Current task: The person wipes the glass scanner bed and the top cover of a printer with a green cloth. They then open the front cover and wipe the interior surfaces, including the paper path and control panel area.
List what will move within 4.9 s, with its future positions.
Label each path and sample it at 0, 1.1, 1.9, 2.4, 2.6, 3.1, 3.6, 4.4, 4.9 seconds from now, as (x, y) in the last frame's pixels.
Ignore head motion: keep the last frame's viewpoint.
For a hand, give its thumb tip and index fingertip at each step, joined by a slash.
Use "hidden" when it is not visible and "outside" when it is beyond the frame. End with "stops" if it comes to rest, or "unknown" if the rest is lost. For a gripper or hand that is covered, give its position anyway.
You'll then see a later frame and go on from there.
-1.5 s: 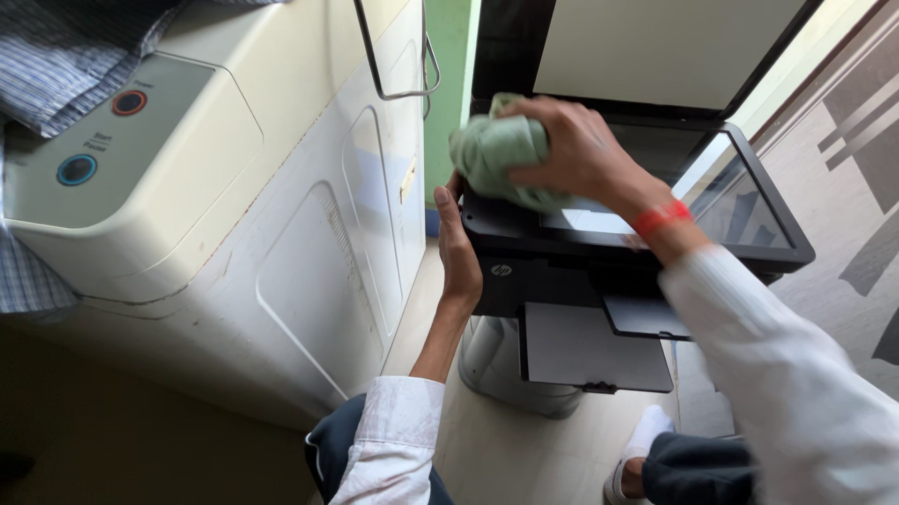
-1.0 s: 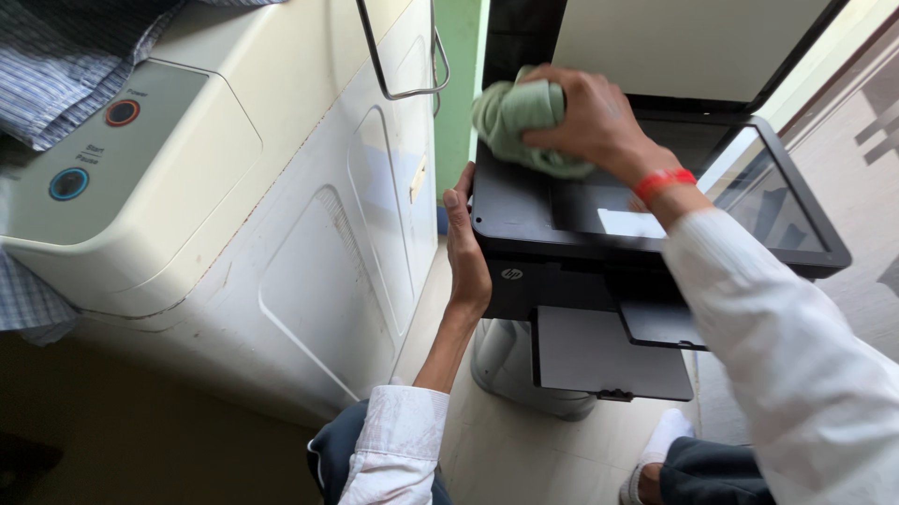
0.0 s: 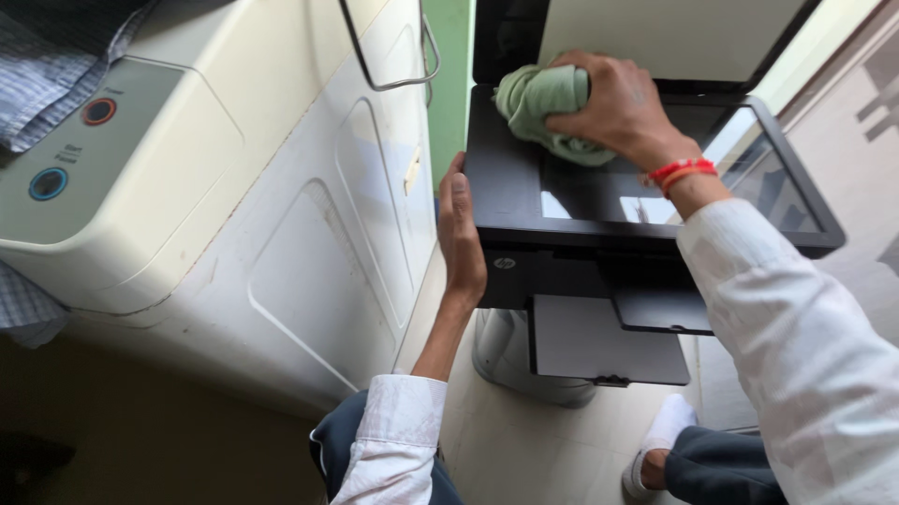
green cloth: (548, 109) (611, 197) (657, 198) (643, 111) (669, 165) (697, 119) (773, 208) (799, 215) (762, 133)
left hand: (456, 184)/(460, 155) (463, 182)/(464, 155) (460, 183)/(463, 154) (465, 185)/(462, 151) (479, 185)/(475, 151) (475, 190)/(483, 157) (471, 189)/(484, 158) (480, 188)/(492, 163) (481, 190)/(490, 160)
right hand: (551, 130)/(554, 76) (609, 232)/(613, 167) (642, 230)/(663, 163) (636, 124)/(666, 68) (662, 191)/(695, 137) (681, 133)/(719, 89) (761, 237)/(799, 183) (784, 241)/(824, 197) (751, 143)/(799, 98)

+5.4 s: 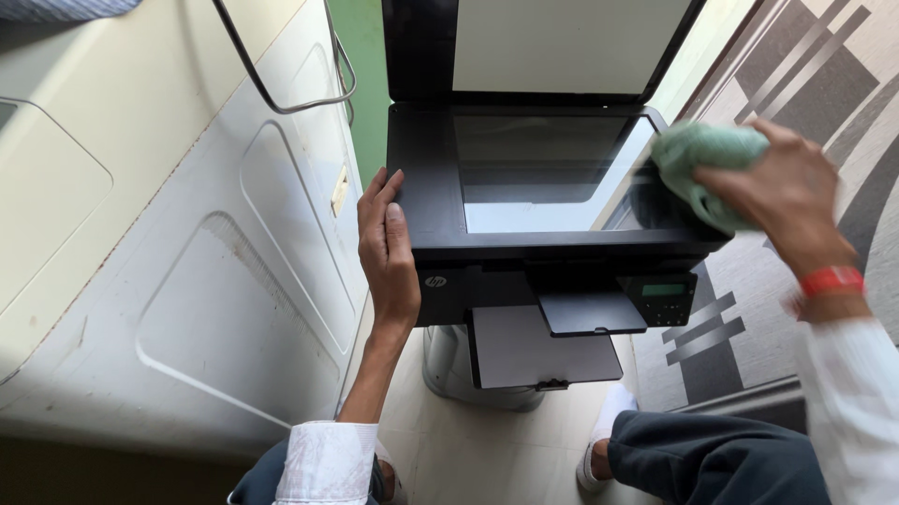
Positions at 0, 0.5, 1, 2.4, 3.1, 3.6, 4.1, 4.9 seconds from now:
green cloth: (705, 166) (704, 180) (660, 121) (599, 165) (573, 202) (498, 156) (478, 151) (463, 180)
left hand: (395, 208)/(402, 178) (392, 210)/(399, 178) (396, 210)/(387, 171) (462, 214)/(450, 156) (453, 217)/(449, 162) (432, 214)/(422, 164) (418, 210)/(404, 163) (407, 209)/(392, 165)
right hand: (696, 173)/(739, 141) (698, 195)/(739, 154) (644, 127)/(688, 89) (591, 187)/(617, 135) (563, 227)/(588, 176) (494, 178)/(514, 123) (476, 167)/(494, 118) (465, 201)/(478, 147)

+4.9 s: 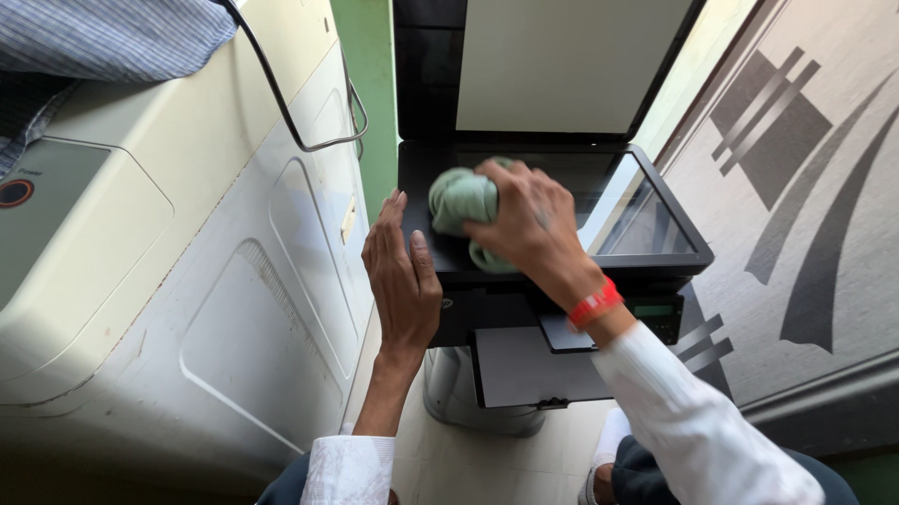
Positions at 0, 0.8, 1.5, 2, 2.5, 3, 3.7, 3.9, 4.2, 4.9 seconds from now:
green cloth: (466, 208) (452, 220) (468, 251) (431, 157) (574, 232) (494, 234) (651, 232) (552, 238) (458, 241) (698, 236)
left hand: (417, 234)/(403, 195) (400, 231)/(398, 192) (395, 236)/(386, 197) (380, 231)/(381, 203) (373, 240)/(372, 215) (376, 241)/(387, 214) (385, 237)/(396, 210) (379, 236)/(395, 211) (380, 233)/(395, 211) (405, 253)/(393, 222)
right hand: (469, 227)/(480, 178) (455, 242)/(462, 184) (477, 278)/(474, 217) (434, 171)/(436, 129) (585, 263)/(572, 205) (502, 264)/(497, 210) (645, 259)/(654, 202) (552, 266)/(552, 212) (471, 273)/(462, 215) (679, 255)/(719, 205)

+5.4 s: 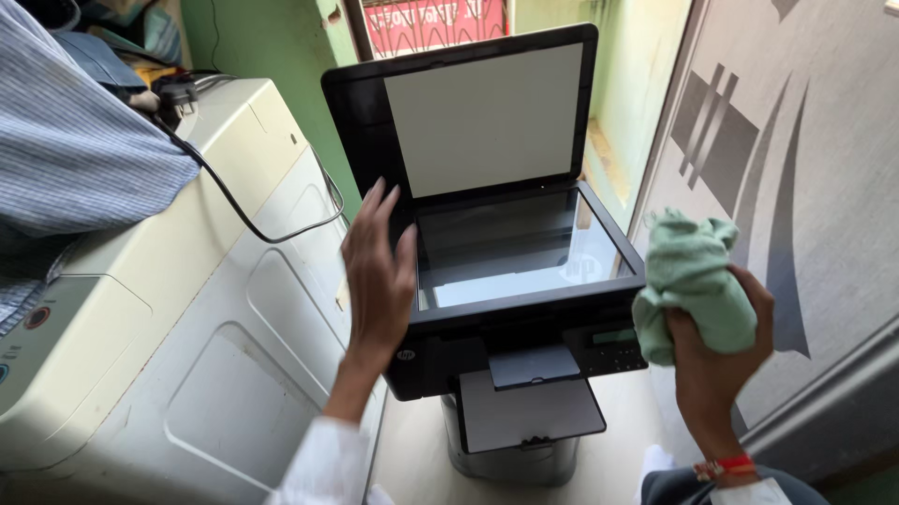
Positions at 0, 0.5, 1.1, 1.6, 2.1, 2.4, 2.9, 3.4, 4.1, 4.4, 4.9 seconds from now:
green cloth: (691, 283) (705, 306) (735, 301) (744, 308) (733, 309) (703, 291) (586, 200) (569, 243) (449, 188) (338, 241) (594, 273)
black scanner lid with white backing: (466, 119) (471, 113) (475, 134) (494, 239) (496, 238) (491, 245) (482, 239) stops
left hand: (410, 234)/(392, 195) (463, 61)/(455, 12) (455, 103)/(460, 102) (487, 293)/(493, 286) (471, 296)/(498, 289) (474, 323)/(487, 301) (374, 304)/(379, 286) (359, 305)/(341, 279) (357, 310)/(343, 283) (325, 314)/(329, 284) (376, 312)/(363, 286)
right hand: (671, 302)/(720, 273) (679, 337)/(739, 282) (706, 321)/(762, 287) (725, 317)/(776, 289) (711, 319)/(760, 288) (676, 308)/(720, 260) (578, 207)/(600, 167) (569, 254)/(582, 208) (443, 195)/(457, 151) (344, 254)/(336, 211) (598, 299)/(596, 247)

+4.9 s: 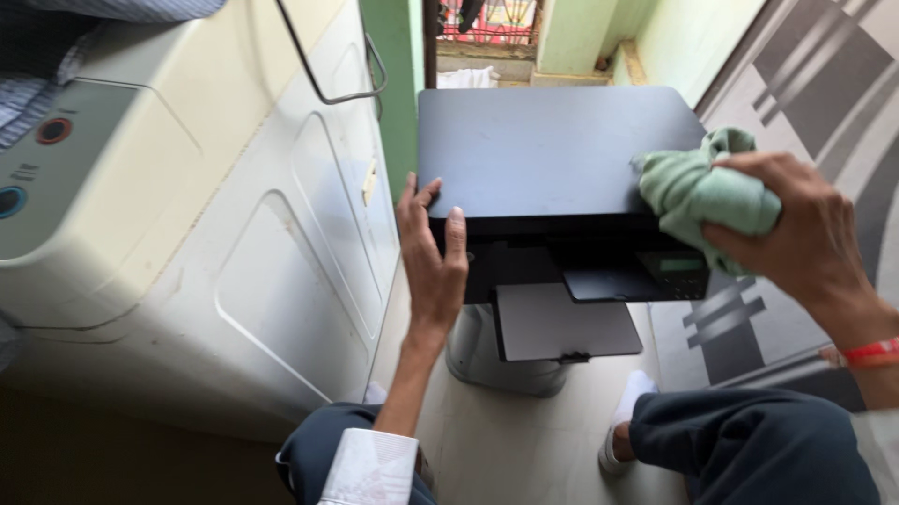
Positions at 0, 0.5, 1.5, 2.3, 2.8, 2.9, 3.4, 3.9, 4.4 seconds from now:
green cloth: (705, 196) (820, 282) (691, 312) (696, 313) (689, 310) (690, 309) (694, 311) (717, 341) (655, 202)
black scanner lid with white backing: (565, 149) (565, 149) (574, 140) (590, 19) (590, 19) (589, 19) (607, 14) (598, 21) (598, 21)
black hinged scanner unit with glass bed: (573, 219) (573, 219) (570, 198) (586, 58) (586, 57) (585, 58) (602, 56) (587, 64) (587, 64)
left hand: (456, 210)/(435, 181) (553, 225)/(553, 162) (561, 221)/(586, 166) (581, 67)/(576, 7) (582, 70)/(584, 6) (578, 69)/(577, 10) (592, 76)/outside (474, 209)/(443, 172) (453, 215)/(417, 193)
right hand: (701, 226)/(718, 166) (797, 295)/(832, 247) (686, 315)/(659, 217) (688, 316)/(662, 218) (681, 317)/(659, 222) (676, 316)/(657, 221) (675, 316)/(660, 221) (695, 347)/(706, 247) (649, 211)/(678, 162)

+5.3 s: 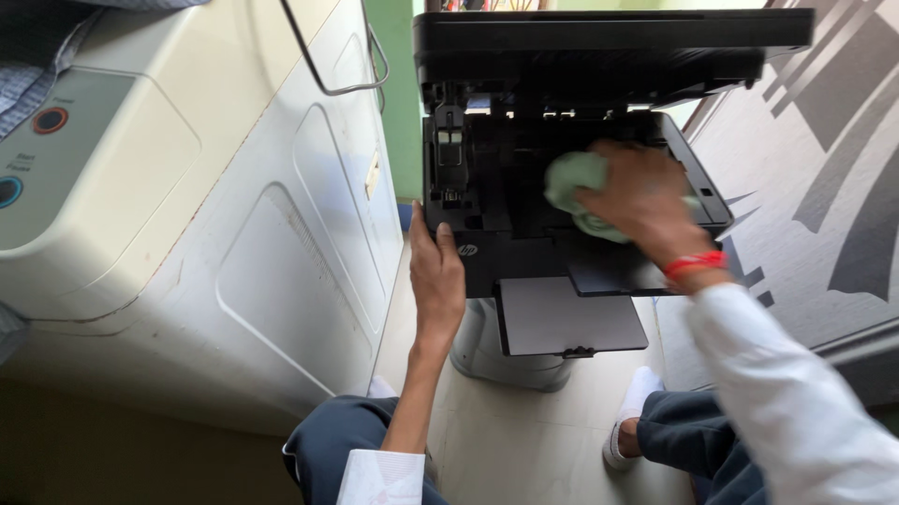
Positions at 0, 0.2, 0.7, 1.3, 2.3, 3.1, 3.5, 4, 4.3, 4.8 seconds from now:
green cloth: (590, 192) (538, 195) (564, 200) (550, 208) (543, 204) (691, 247) (766, 221) (786, 236) (777, 238) (780, 240)
left hand: (442, 222)/(414, 203) (438, 225)/(412, 204) (439, 222)/(414, 202) (437, 222)/(413, 198) (442, 229)/(417, 206) (471, 226)/(442, 191) (571, 223)/(566, 203) (597, 225)/(580, 192) (593, 228)/(583, 190) (587, 222)/(581, 196)
right hand: (574, 197)/(591, 153) (539, 206)/(545, 163) (560, 213)/(569, 167) (548, 217)/(549, 174) (546, 211)/(550, 168) (684, 252)/(690, 209) (760, 226)/(791, 189) (776, 244)/(819, 211) (763, 244)/(815, 206) (765, 244)/(815, 213)

